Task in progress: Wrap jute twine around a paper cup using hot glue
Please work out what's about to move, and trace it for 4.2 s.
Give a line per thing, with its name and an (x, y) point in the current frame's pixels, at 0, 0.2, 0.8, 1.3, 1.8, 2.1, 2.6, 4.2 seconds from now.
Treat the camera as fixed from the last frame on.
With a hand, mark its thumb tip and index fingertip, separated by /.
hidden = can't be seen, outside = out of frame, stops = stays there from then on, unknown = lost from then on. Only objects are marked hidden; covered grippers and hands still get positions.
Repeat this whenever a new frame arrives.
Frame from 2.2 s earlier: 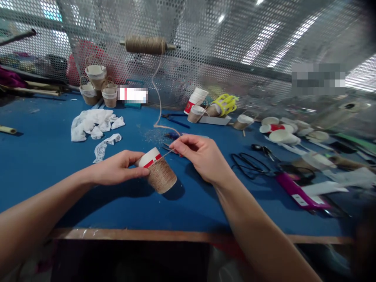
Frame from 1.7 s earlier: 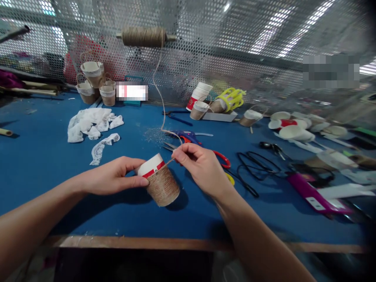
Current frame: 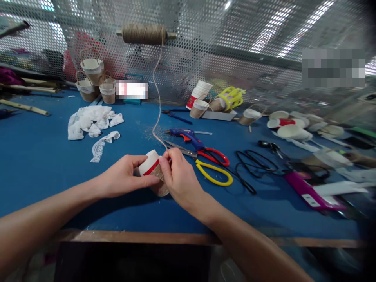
twine-wrapped paper cup with red stripe: (156, 172) (156, 172) (158, 173) (160, 174) (165, 169) (166, 169) (162, 168) (163, 170)
jute twine strand: (155, 128) (158, 127) (161, 126) (161, 127) (163, 127) (159, 125) (163, 120) (152, 111)
left hand: (160, 179)/(159, 174) (158, 178)/(157, 176) (159, 177)/(159, 175) (159, 188)/(159, 172) (133, 136)/(128, 142) (131, 132)/(127, 142) (143, 143)/(146, 142) (157, 172)/(159, 169)
right hand: (161, 157)/(164, 163) (164, 155)/(165, 159) (165, 152)/(166, 158) (165, 151)/(169, 160) (169, 146)/(171, 155) (168, 147)/(167, 154) (170, 149)/(172, 154) (183, 135)/(185, 132)

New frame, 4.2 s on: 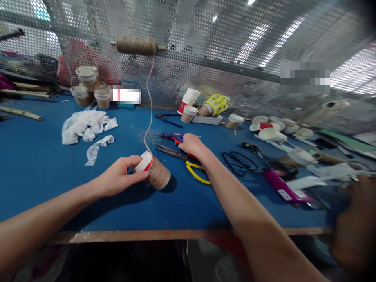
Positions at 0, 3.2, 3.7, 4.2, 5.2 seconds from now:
twine-wrapped paper cup with red stripe: (155, 171) (147, 158) stops
blue hot glue gun: (176, 139) (186, 166) (186, 166) (186, 161) (185, 151)
left hand: (149, 173)/(152, 171) (139, 162)/(141, 164) stops
right hand: (175, 138)/(176, 135) (186, 175)/(170, 177) (188, 175)/(170, 179) unknown

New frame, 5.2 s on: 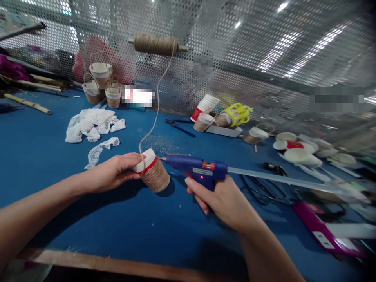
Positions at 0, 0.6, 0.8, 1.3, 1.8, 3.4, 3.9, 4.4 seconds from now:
blue hot glue gun: (200, 169) (203, 176) (202, 179) (198, 169) (201, 174) (191, 191) (194, 190) (200, 178)
right hand: (185, 178)/(193, 193) (184, 186)/(190, 196) (183, 188)/(189, 196) (183, 175)/(189, 190) (183, 186)/(191, 197) (179, 200)/(179, 199) (187, 201)/(180, 199) (183, 186)/(183, 193)

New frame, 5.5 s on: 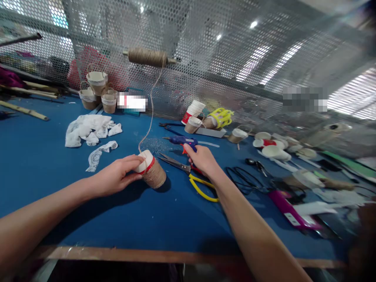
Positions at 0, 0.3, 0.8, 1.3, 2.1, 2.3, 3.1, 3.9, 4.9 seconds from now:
twine-wrapped paper cup with red stripe: (152, 169) (151, 170) (153, 173) (158, 184) (161, 187) (162, 189) (150, 184) (153, 184) (156, 187)
blue hot glue gun: (184, 144) (178, 147) (180, 149) (184, 152) stops
jute twine strand: (152, 118) (152, 118) (143, 127) (167, 132) (172, 135) (171, 135) (162, 138) stops
left hand: (142, 174)/(142, 177) (142, 175)/(143, 179) (144, 178)/(148, 175) (149, 187)/(154, 184) (146, 191)/(154, 192) (146, 192)/(157, 191) (155, 191)/(153, 187) (154, 189)/(149, 188) (148, 183)/(148, 180)
right hand: (184, 144)/(187, 155) (178, 144)/(179, 148) (146, 152)/(147, 157) (164, 160)/(168, 164) (166, 162)/(169, 170) (166, 161)/(167, 170) (157, 168)/(159, 173) (158, 164)/(158, 170) (159, 164)/(161, 172)

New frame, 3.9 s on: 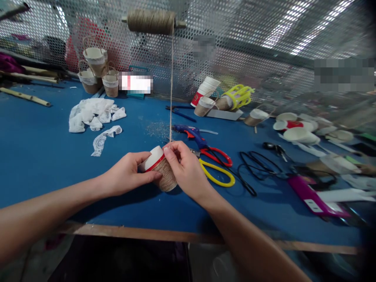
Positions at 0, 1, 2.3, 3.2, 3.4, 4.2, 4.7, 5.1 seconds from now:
twine-wrapped paper cup with red stripe: (160, 169) (164, 172) (163, 174) (164, 174) (165, 174) (160, 170) (167, 177) (167, 186)
jute twine strand: (171, 119) (172, 121) (171, 123) (174, 121) (177, 121) (169, 121) (164, 113) (158, 91)
spool of jute twine: (152, 21) (152, 21) (152, 21) (152, 21) (152, 21) (152, 21) (152, 21) (142, 1)
left hand: (162, 174)/(156, 173) (155, 168)/(155, 165) (151, 176)/(158, 169) (163, 183)/(161, 178) (163, 182)/(163, 177) (161, 173)/(160, 173) (162, 177)/(162, 176) (163, 184)/(163, 180)
right hand: (166, 148)/(166, 154) (167, 148)/(169, 157) (166, 149)/(168, 157) (169, 147)/(167, 153) (171, 145)/(170, 152) (163, 155)/(165, 158) (163, 111)/(159, 123) (163, 103)/(154, 98)

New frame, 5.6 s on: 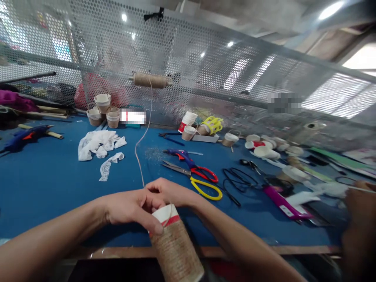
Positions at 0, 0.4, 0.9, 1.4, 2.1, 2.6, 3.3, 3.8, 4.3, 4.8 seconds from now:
twine-wrapped paper cup with red stripe: (175, 245) (160, 185) (159, 184) (159, 182) (159, 182) (160, 182) (159, 185) stops
blue hot glue gun: (183, 157) (183, 157) (183, 148) (193, 167) (195, 183) (198, 180) (197, 175) (196, 173) (195, 171) (196, 175)
left hand: (170, 238)/(166, 230) (157, 185)/(158, 185) (155, 183)/(154, 186) (155, 179)/(152, 183) (155, 180)/(152, 183) (154, 181)/(151, 184) (152, 185)/(151, 187) stops
right hand: (151, 199)/(145, 204) (171, 148)/(171, 146) (183, 156)/(184, 150) (183, 178)/(185, 184) (188, 189)/(185, 193) (192, 188)/(190, 202) (189, 186)/(193, 196) (186, 184)/(206, 199) (186, 182)/(202, 195) (186, 185)/(199, 196)

